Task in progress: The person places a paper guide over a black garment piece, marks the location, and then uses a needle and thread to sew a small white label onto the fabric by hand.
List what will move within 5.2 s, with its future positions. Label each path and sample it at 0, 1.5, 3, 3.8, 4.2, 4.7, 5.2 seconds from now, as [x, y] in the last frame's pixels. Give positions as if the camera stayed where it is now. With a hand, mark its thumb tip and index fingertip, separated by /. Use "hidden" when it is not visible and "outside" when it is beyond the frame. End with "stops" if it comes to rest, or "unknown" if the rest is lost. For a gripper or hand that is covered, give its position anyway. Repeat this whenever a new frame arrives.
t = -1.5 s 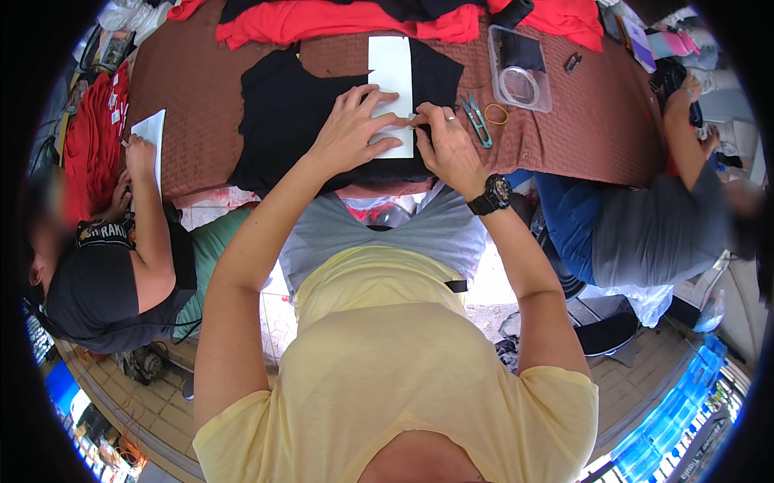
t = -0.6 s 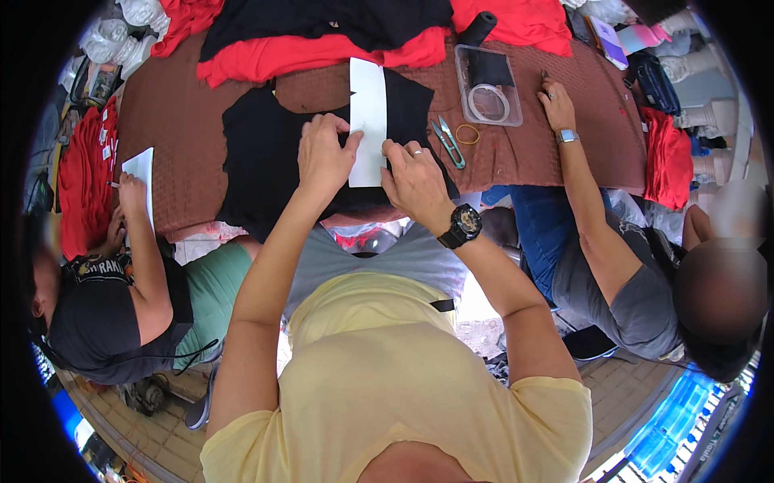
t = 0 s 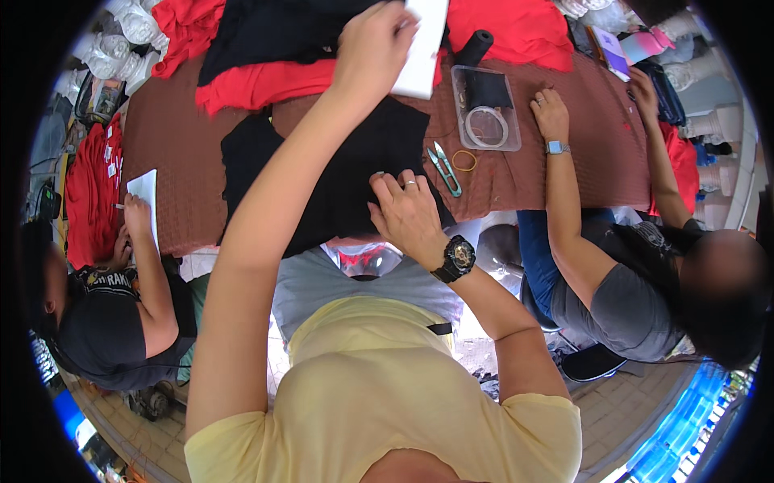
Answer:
white paper guide strip: [422, 39] [441, 57] stops
left hand: [413, 34]/[406, 25] [362, 186]/[375, 179] [380, 200]/[383, 183] [384, 203]/[384, 183] [384, 197]/[380, 181] [377, 197]/[382, 181] [390, 211]/[385, 181]
right hand: [375, 205]/[377, 180] [367, 232]/[379, 208] [387, 171]/[392, 163] [386, 170]/[395, 156] [387, 170]/[395, 158] [386, 169]/[393, 158] [399, 200]/[403, 190]

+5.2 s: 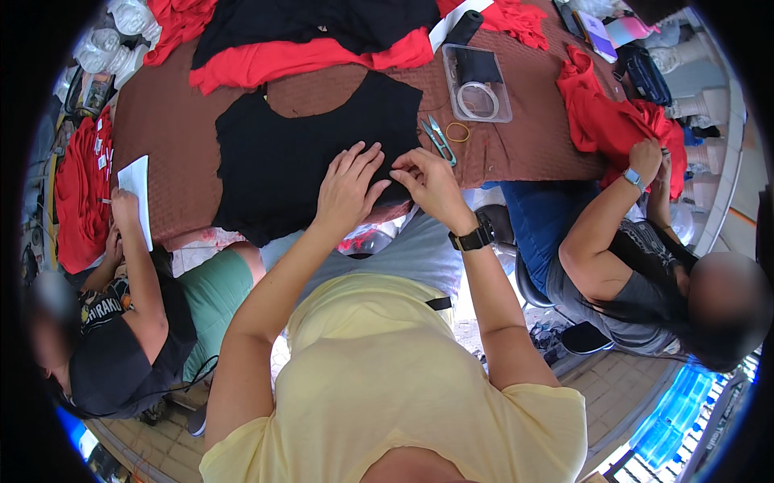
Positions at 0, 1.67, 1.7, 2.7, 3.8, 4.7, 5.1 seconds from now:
black garment piece: [314, 157] [314, 157] [314, 157] [314, 157] [329, 165] [326, 169] [330, 177]
small white label: hidden [374, 156] [374, 156] [374, 156] [374, 156] [349, 135] [349, 154]
sewing needle with black thread: hidden [533, 270] [532, 269] [651, 279] [412, 115] [387, 98] [391, 128]
left hand: [387, 186]/[382, 155] [291, 264]/[298, 273] [280, 259]/[288, 267] [245, 283]/[251, 290] [341, 124]/[327, 112] [318, 131]/[338, 115] [342, 145]/[359, 126]
right hand: [397, 173]/[400, 164] [588, 272]/[582, 250] [591, 275]/[588, 254] [674, 306]/[680, 291] [411, 116]/[418, 116] [386, 97]/[394, 98] [391, 131]/[398, 131]

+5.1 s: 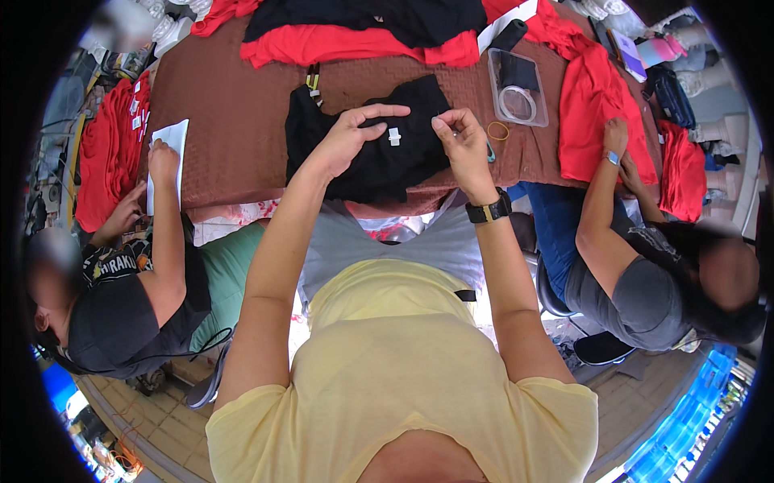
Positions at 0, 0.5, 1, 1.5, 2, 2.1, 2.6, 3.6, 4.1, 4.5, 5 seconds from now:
black garment piece: [373, 157] [378, 155] [380, 159] [381, 159] [381, 159] [382, 160] [380, 159] [369, 150] [369, 151] [367, 149] [357, 148]
small white label: [394, 136] [397, 124] [399, 132] [396, 132] [399, 135] [399, 135] [400, 133] [372, 113] [369, 109] [367, 107] [379, 113]
sewing needle with black thread: [434, 118] hidden hidden hidden hidden hidden hidden hidden hidden hidden [392, 113]
left hand: [387, 128]/[405, 113] [394, 119]/[409, 92] [403, 135]/[414, 96] [397, 136]/[409, 97] [398, 141]/[408, 100] [399, 140]/[409, 100] [402, 139]/[406, 102] [374, 114]/[372, 79] [366, 111]/[366, 77] [369, 108]/[367, 75] [383, 117]/[379, 74]
right hand: [434, 121]/[440, 123] [420, 126]/[413, 113] [416, 143]/[405, 129] [415, 142]/[403, 126] [417, 145]/[406, 130] [418, 144]/[407, 130] [419, 138]/[415, 121] unknown

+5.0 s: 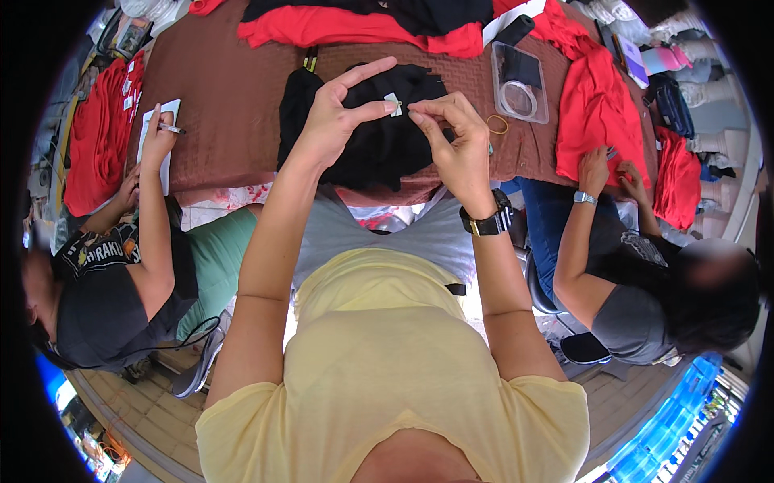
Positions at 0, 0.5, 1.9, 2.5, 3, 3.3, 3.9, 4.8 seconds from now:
small white label: [393, 105] [397, 112] [401, 117] [383, 103] [376, 95] [385, 100] stops
left hand: [396, 109]/[394, 64] [402, 118]/[399, 72] [405, 122]/[405, 81] [379, 106]/[379, 71] [377, 98]/[375, 62] [387, 105]/[387, 62] [389, 113]/[391, 66] [386, 112]/[389, 66]
right hand: [416, 117]/[415, 107] [421, 120]/[417, 108] [421, 119]/[420, 106] [693, 108]/[680, 78] unknown

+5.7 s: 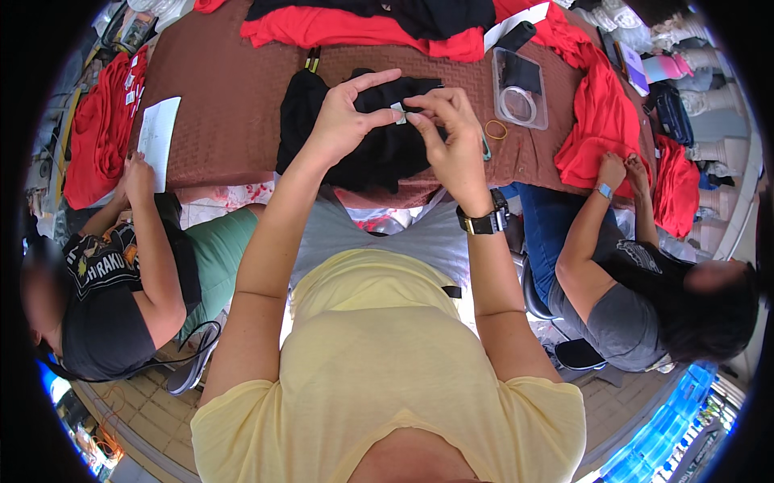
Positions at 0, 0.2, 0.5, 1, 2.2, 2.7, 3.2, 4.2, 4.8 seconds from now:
black garment piece: [374, 147] [374, 148] [372, 138] [361, 136] [351, 130] [353, 133] [353, 132] [352, 137] [352, 140]
small white label: [398, 114] [400, 112] [381, 98] [372, 88] [376, 91] [377, 96] [377, 95] [375, 103] [376, 102]
sewing needle with black thread: [405, 111] hidden hidden hidden [385, 91] [386, 94] [386, 95] [387, 103] [383, 87]
left hand: [400, 117]/[399, 77] [403, 116]/[402, 75] [382, 101]/[383, 65] [375, 89]/[374, 56] [376, 95]/[381, 54] [377, 101]/[382, 59] [377, 102]/[382, 59] [375, 107]/[382, 66] [377, 107]/[381, 67]
right hand: [417, 116]/[414, 104] [411, 111]/[406, 103] [700, 116]/[679, 83] unknown

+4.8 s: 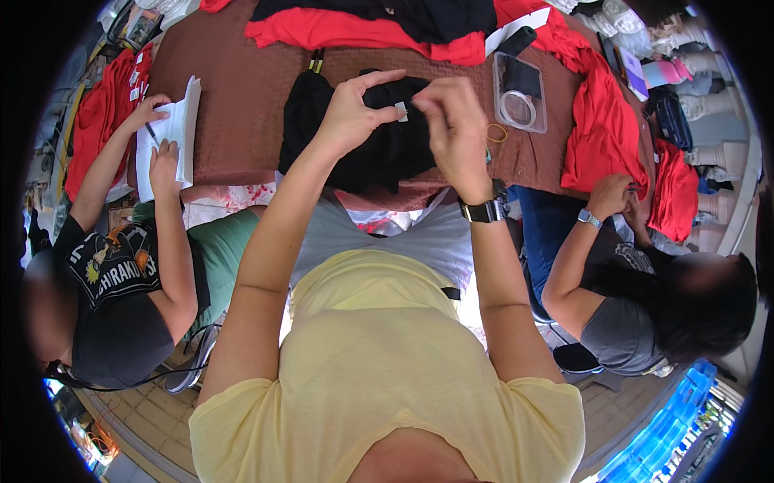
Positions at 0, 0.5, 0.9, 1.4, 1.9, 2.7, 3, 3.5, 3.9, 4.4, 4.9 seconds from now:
black garment piece: [377, 147] [376, 143] [376, 139] [371, 141] [371, 142] [370, 145] [371, 145] [382, 153] [381, 146] [375, 118] [365, 155]
small white label: [402, 111] [380, 106] [399, 101] [396, 104] [398, 106] [397, 108] [396, 108] [400, 112] [395, 115] [383, 79] hidden
sewing needle with black thread: [412, 100] [410, 103] [408, 104] [406, 107] [406, 107] [405, 108] [404, 109] [405, 113] [407, 120] hidden hidden
left hand: [403, 116]/[407, 76] [380, 105]/[383, 72] [401, 105]/[405, 64] [398, 110]/[397, 66] [401, 113]/[400, 67] [399, 113]/[403, 69] [399, 113]/[405, 70] [394, 118]/[421, 81] [396, 120]/[415, 80] [367, 84]/[369, 72] [344, 65]/[387, 100]

